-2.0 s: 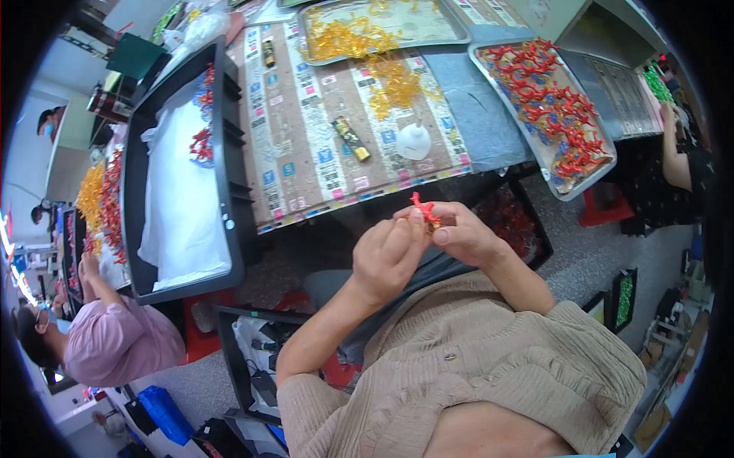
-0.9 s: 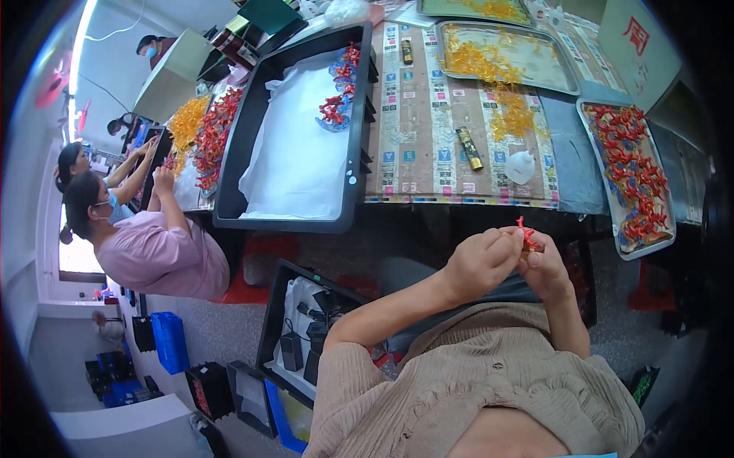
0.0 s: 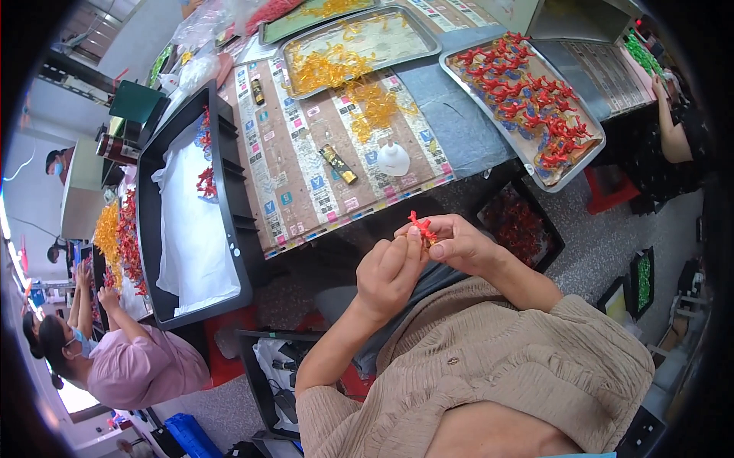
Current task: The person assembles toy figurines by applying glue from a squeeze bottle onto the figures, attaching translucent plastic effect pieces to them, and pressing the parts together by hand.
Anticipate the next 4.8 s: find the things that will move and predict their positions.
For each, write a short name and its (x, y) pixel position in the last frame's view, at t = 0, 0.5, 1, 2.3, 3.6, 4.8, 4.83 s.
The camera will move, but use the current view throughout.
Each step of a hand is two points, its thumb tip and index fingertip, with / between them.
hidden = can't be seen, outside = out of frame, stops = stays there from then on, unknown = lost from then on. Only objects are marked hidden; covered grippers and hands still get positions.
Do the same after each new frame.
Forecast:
white glue squeeze bottle: (392, 159) (392, 159) (392, 159) (392, 159) (392, 159) (433, 239) (433, 239)
red figurine with blue base: (423, 230) (427, 235) (464, 223) hidden hidden hidden hidden
red figurine with blue base: hidden hidden hidden hidden (222, 287) (356, 250) (356, 250)
left hand: (423, 251)/(418, 234) (428, 253)/(425, 237) (474, 247)/(466, 213) (189, 230)/(181, 215) (210, 298)/(198, 255) (377, 261)/(356, 233) (377, 261)/(356, 234)
right hand: (432, 253)/(402, 232) (435, 258)/(408, 237) (478, 243)/(472, 232) (531, 173)/(529, 165) (432, 187)/(430, 159) (427, 262)/(436, 222) (427, 262)/(436, 224)

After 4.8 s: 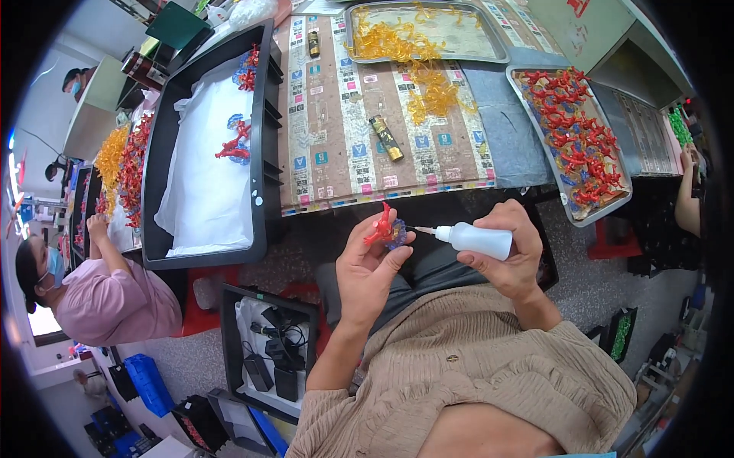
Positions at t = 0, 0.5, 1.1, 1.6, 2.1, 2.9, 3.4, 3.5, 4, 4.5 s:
white glue squeeze bottle: (476, 238) (475, 237) (473, 239) (478, 240) (474, 244) (478, 236) (471, 240) (471, 241) (458, 198) (365, 163)
red figurine with blue base: (387, 229) (389, 228) (389, 229) (389, 226) (400, 230) (403, 234) (398, 235) (398, 235) (379, 232) (354, 237)
left hand: (406, 246)/(389, 212) (411, 249)/(388, 217) (411, 253)/(392, 220) (407, 249)/(394, 220) (410, 247)/(405, 226) (415, 253)/(404, 233) (413, 255)/(395, 235) (413, 255)/(395, 236) (389, 249)/(379, 230) (353, 260)/(354, 234)
right hand: (459, 260)/(478, 224) (457, 258)/(475, 222) (456, 260)/(474, 223) (459, 262)/(477, 226) (455, 267)/(473, 229) (461, 257)/(480, 221) (454, 259)/(472, 225) (453, 259)/(472, 225) (445, 212)/(460, 186) (364, 181)/(364, 151)

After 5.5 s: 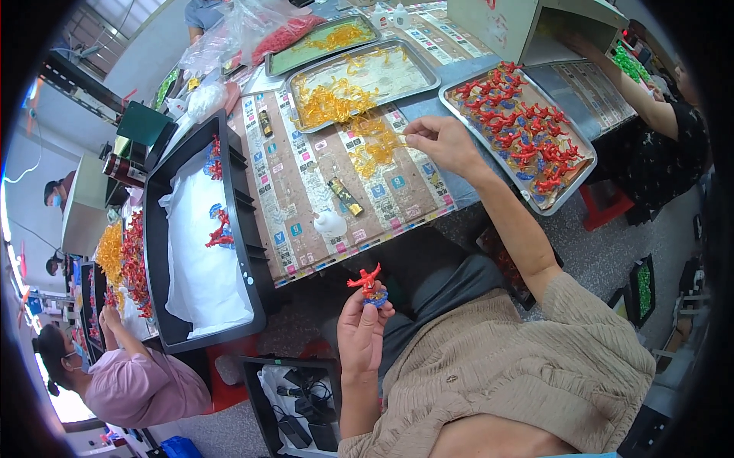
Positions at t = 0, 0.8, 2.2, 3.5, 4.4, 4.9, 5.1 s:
red figurine with blue base: hidden (377, 282) (386, 279) (404, 279) (408, 284) (403, 279) (397, 278)
translucent yellow effect piece: (400, 139) (414, 171) (397, 265) (392, 288) (395, 290) (390, 287) (385, 285)
right hand: (410, 140)/(410, 134) (423, 176)/(417, 168) (417, 281)/(400, 270) (422, 289)/(415, 280) (427, 291)/(421, 288) (422, 290)/(416, 287) (420, 290)/(412, 285)

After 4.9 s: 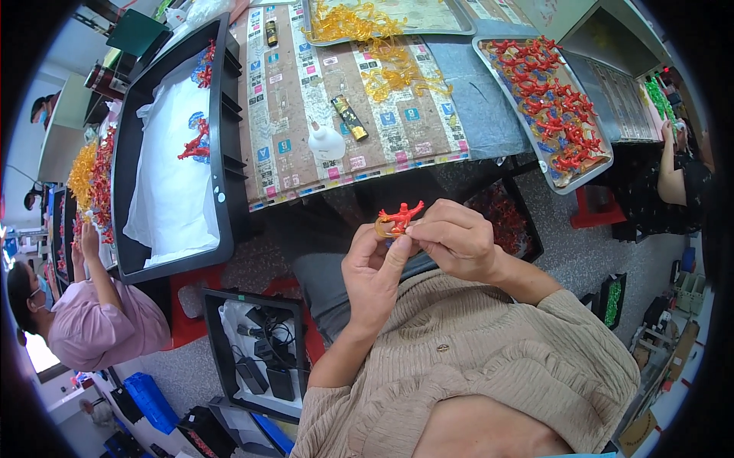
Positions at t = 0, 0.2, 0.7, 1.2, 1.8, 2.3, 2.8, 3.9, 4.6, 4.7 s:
red figurine with blue base: (400, 221) (394, 219) (405, 209) (414, 176) (418, 163) (420, 169) (434, 185) (431, 178) (456, 180) (456, 180)
translucent yellow effect piece: (384, 228) (379, 225) hidden hidden hidden hidden (439, 199) (418, 171) (444, 174) (444, 174)
left hand: (411, 244)/(406, 224) (401, 236)/(396, 222) (411, 226)/(393, 206) (415, 196)/(411, 177) (416, 180)/(418, 171) (413, 185)/(417, 167) (420, 204)/(427, 181) (430, 190)/(432, 178) (452, 202)/(453, 177) (453, 204)/(454, 177)
right hand: (419, 238)/(415, 232) (417, 238)/(411, 230) (405, 224)/(412, 212) (425, 187)/(431, 184) (433, 170)/(442, 177) (430, 176)/(420, 173) (452, 193)/(411, 183) (460, 182)/(457, 160) (479, 180)/(481, 164) (479, 181)/(481, 165)

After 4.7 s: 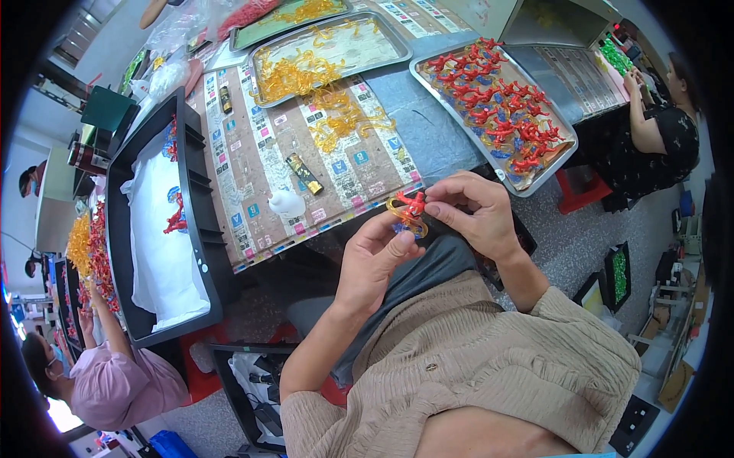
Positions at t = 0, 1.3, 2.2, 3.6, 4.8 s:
red figurine with blue base: (409, 213) (422, 204) hidden hidden hidden
red figurine with blue base: hidden hidden hidden (285, 256) (269, 267)
translucent yellow effect piece: (397, 210) (408, 197) hidden hidden hidden
left hand: (409, 237)/(409, 210) (410, 248)/(404, 212) (163, 279)/(162, 265) (294, 298)/(272, 244) (284, 281)/(269, 260)
right hand: (432, 209)/(431, 193) (448, 201)/(451, 185) (506, 87)/(505, 81) (311, 273)/(284, 241) (296, 219)/(288, 182)

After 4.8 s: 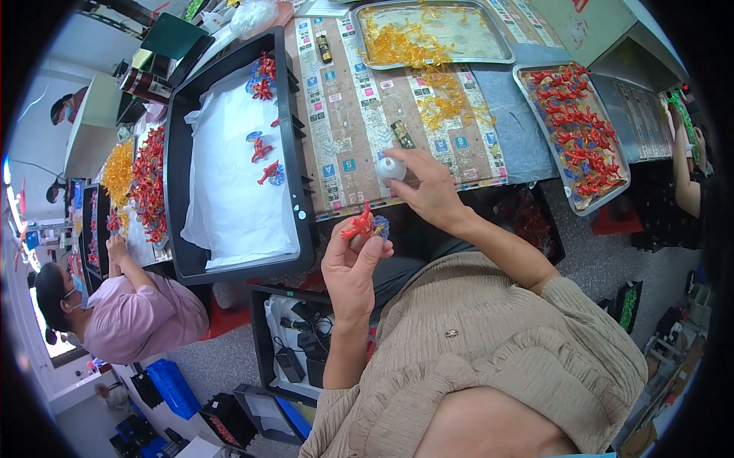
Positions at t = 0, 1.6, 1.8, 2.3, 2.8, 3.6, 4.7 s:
white glue squeeze bottle: (391, 169) (472, 212) (476, 212) (471, 217) (473, 220) (470, 221) (430, 149)
red figurine with blue base: (366, 224) (384, 223) (387, 221) (396, 222) (400, 223) (399, 227) (394, 231)
left hand: (379, 240)/(366, 217) (399, 244)/(380, 215) (400, 243)/(381, 214) (400, 243)/(396, 218) (410, 242)/(400, 224) (415, 242)/(395, 226) (397, 244)/(392, 231)
right hand: (391, 182)/(393, 147) (458, 238)/(470, 197) (462, 238)/(473, 196) (456, 245)/(469, 201) (458, 245)/(472, 205) (454, 243)/(469, 206) (432, 168)/(432, 140)

